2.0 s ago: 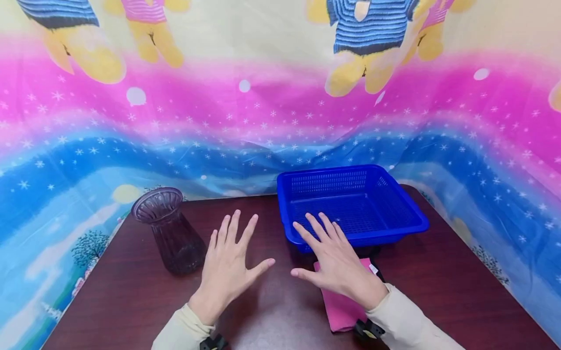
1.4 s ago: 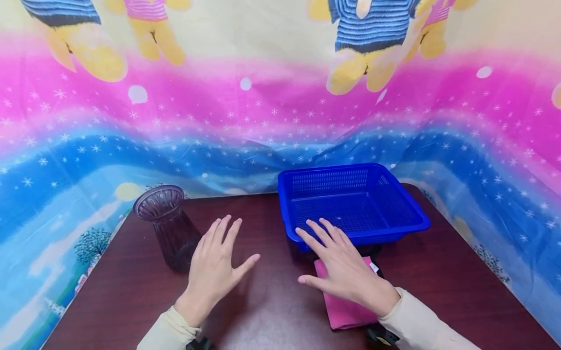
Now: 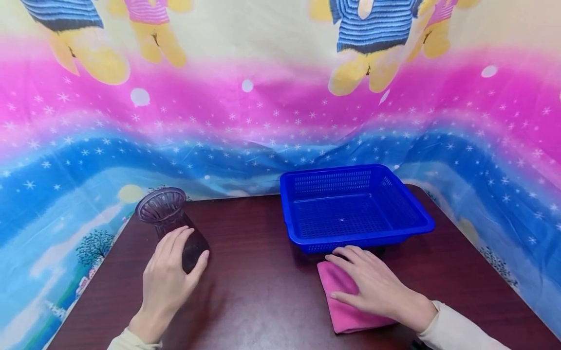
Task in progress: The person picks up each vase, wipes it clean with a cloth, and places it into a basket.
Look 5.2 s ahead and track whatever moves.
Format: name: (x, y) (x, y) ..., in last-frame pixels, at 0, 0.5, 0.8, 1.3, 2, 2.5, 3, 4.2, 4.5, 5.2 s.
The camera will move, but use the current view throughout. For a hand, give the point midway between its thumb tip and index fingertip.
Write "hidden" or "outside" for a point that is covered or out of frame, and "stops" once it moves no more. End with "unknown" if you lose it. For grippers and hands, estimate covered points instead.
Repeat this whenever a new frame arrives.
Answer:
pink cloth: (347, 301) (347, 301) (347, 301) (347, 301) (347, 301) (347, 301) (353, 295) (351, 289) (350, 288) (352, 283)
left hand: (201, 241) (185, 242) (175, 240) (158, 232) (163, 217) (171, 218) (175, 220) stops
right hand: (332, 277) (340, 277) (343, 277) (343, 277) (347, 286) (352, 292) (350, 291) (352, 285) (352, 283) (354, 277)

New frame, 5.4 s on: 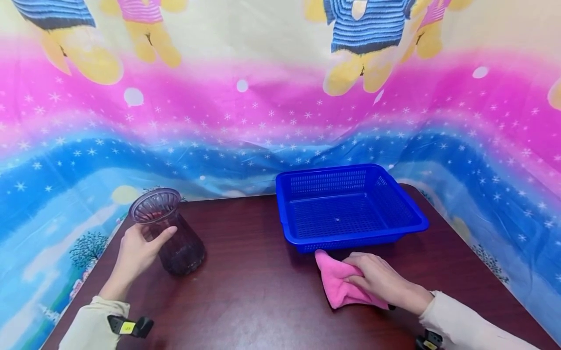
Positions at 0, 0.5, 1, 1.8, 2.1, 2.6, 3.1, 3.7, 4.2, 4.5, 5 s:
pink cloth: (343, 283) (329, 284) (312, 286) (289, 284) (278, 284) (264, 282) (248, 274) (239, 263) (228, 256) (225, 250) (216, 244)
right hand: (346, 276) (332, 277) (315, 279) (293, 278) (284, 279) (271, 276) (256, 270) (246, 259) (236, 252) (233, 247) (225, 240)

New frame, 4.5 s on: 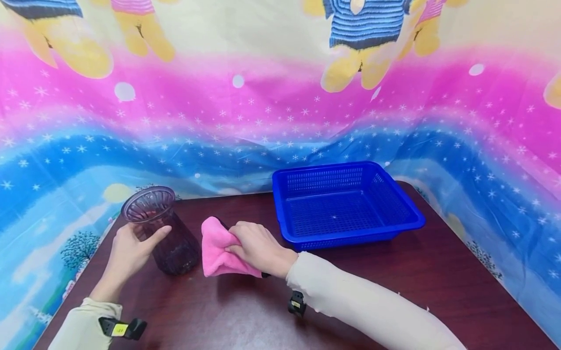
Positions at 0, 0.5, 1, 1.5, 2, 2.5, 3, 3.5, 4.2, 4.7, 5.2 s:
pink cloth: (221, 250) (212, 243) (205, 236) (197, 235) (191, 235) (189, 236) (190, 239) (195, 245) (200, 251) (203, 255) (205, 259)
right hand: (229, 247) (222, 239) (214, 232) (205, 232) (201, 233) (199, 235) (203, 238) (207, 243) (211, 249) (214, 253) (217, 256)

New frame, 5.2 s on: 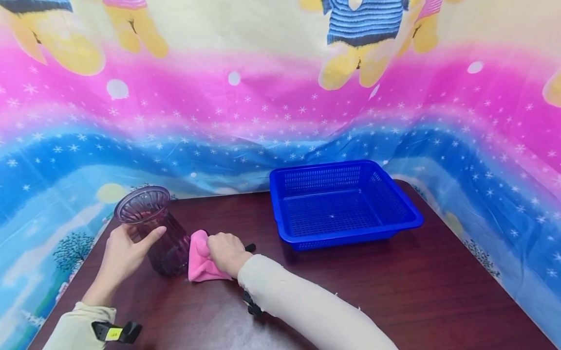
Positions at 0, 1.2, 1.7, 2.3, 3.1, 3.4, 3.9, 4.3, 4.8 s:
pink cloth: (202, 260) (205, 258) (203, 249) (192, 240) (183, 233) (182, 234) (181, 238) (184, 243) (187, 250)
right hand: (214, 257) (215, 254) (212, 245) (204, 238) (194, 232) (194, 234) (194, 239) (195, 244) (198, 249)

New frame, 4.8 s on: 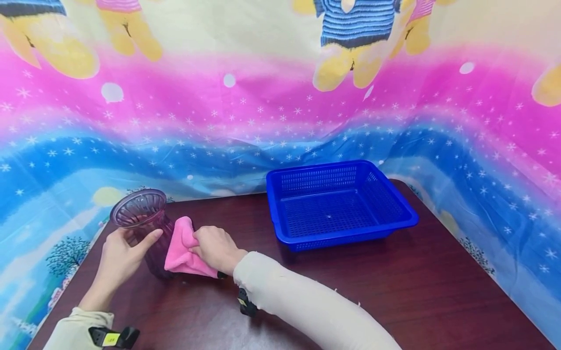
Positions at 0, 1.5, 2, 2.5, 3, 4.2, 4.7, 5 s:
pink cloth: (183, 252) (196, 264) (196, 263) (190, 255) (185, 247) (176, 236) (176, 239) (181, 245)
right hand: (194, 251) (206, 262) (205, 261) (202, 254) (195, 245) (183, 234) (187, 242) (190, 246)

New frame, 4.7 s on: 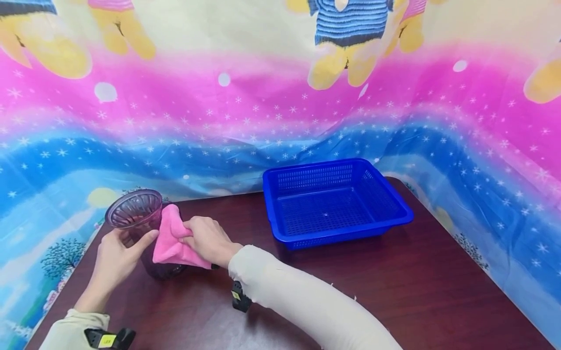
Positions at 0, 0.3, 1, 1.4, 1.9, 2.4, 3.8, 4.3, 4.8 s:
pink cloth: (173, 239) (177, 245) (186, 257) (190, 263) (193, 266) (192, 266) (182, 252) (177, 242) (173, 234)
right hand: (184, 242) (186, 246) (197, 257) (201, 262) (202, 264) (202, 265) (191, 249) (186, 237) (180, 228)

